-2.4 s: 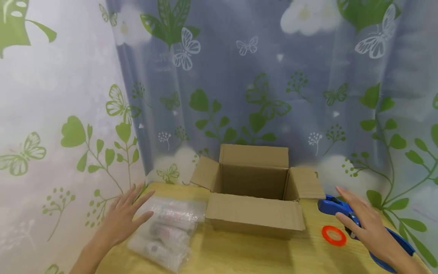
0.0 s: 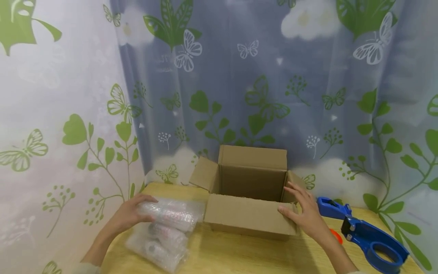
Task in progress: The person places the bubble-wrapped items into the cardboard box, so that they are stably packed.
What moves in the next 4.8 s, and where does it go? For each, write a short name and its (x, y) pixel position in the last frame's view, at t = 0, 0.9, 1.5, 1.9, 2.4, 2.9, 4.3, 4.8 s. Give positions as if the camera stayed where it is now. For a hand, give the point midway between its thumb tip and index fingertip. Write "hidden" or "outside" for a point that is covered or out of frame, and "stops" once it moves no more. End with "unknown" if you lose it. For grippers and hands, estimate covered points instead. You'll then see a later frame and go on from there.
long bubble-wrapped pink item: (168, 214) (159, 204) (158, 192) (170, 189) (198, 177) (219, 171) (255, 191) (247, 195)
left hand: (161, 206) (149, 196) (149, 187) (160, 183) (186, 172) (206, 167) (241, 183) (241, 188)

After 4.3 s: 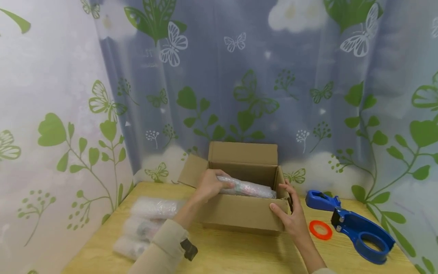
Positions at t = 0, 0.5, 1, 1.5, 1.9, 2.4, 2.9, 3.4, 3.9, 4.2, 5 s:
bubble-wrapped white item: (159, 209) (159, 209) (159, 209) (159, 209) (159, 209) (159, 209) (159, 209) (159, 209) (159, 209) (170, 209) (171, 208)
left hand: (232, 180) (231, 185) (231, 184) (233, 179) (228, 173) (193, 173) (171, 181) (166, 188) (170, 198) (172, 202) (173, 204)

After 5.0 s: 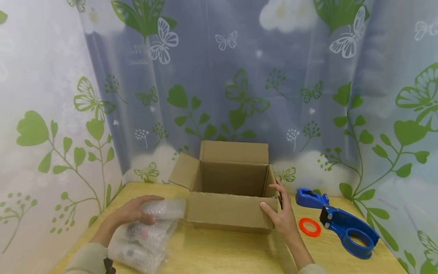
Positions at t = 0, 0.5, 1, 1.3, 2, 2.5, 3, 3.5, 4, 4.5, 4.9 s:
bubble-wrapped white item: (159, 209) (158, 201) (152, 196) (142, 188) (145, 167) (180, 158) (218, 157) (239, 168) (246, 178) (244, 181) (242, 184)
left hand: (163, 205) (161, 197) (153, 191) (144, 185) (146, 164) (176, 156) (213, 156) (232, 166) (238, 174) (237, 178) (236, 181)

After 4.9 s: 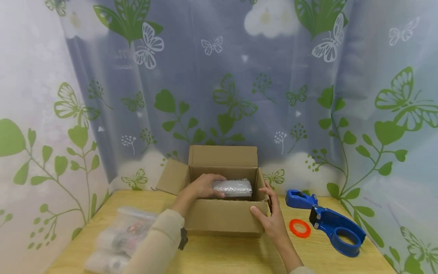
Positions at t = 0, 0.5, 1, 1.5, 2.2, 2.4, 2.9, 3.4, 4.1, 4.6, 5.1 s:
bubble-wrapped white item: (229, 188) (229, 191) (212, 197) stops
bubble-wrapped white bottle with round logo: (107, 263) (107, 263) (107, 263) (107, 263) (107, 263) (107, 263) (107, 263) (107, 263) (107, 263) (107, 263) (120, 267)
left hand: (226, 185) (225, 188) (226, 185) (227, 183) (222, 175) (216, 180) (184, 177) (149, 186) (122, 230) (118, 246) (119, 253)

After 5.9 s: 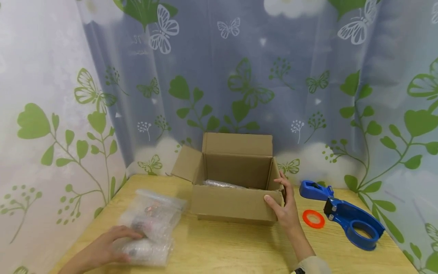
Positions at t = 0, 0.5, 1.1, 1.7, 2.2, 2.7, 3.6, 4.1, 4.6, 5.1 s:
bubble-wrapped white bottle with round logo: (142, 251) (143, 254) (141, 256) (139, 248) (136, 242) (140, 218) (182, 185) (208, 169) (228, 160) (240, 166)
bubble-wrapped bottle with dark and pink label: (145, 228) (145, 228) (145, 228) (147, 249) (147, 258) (131, 244) stops
left hand: (141, 243) (143, 246) (139, 245) (138, 239) (138, 233) (141, 212) (175, 181) (201, 167) (221, 158) (233, 163)

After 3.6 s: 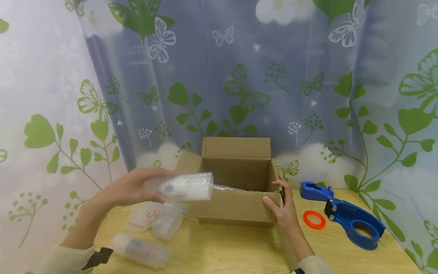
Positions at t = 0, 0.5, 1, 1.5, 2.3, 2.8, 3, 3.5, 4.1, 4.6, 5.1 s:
bubble-wrapped white bottle with round logo: (179, 186) (206, 172) (225, 163) (238, 169) (243, 180) (241, 179) (242, 178) (231, 188) stops
left hand: (174, 184) (199, 170) (219, 160) (231, 166) (237, 177) (236, 177) (237, 176) (235, 174) (235, 171) (235, 173) (234, 169)

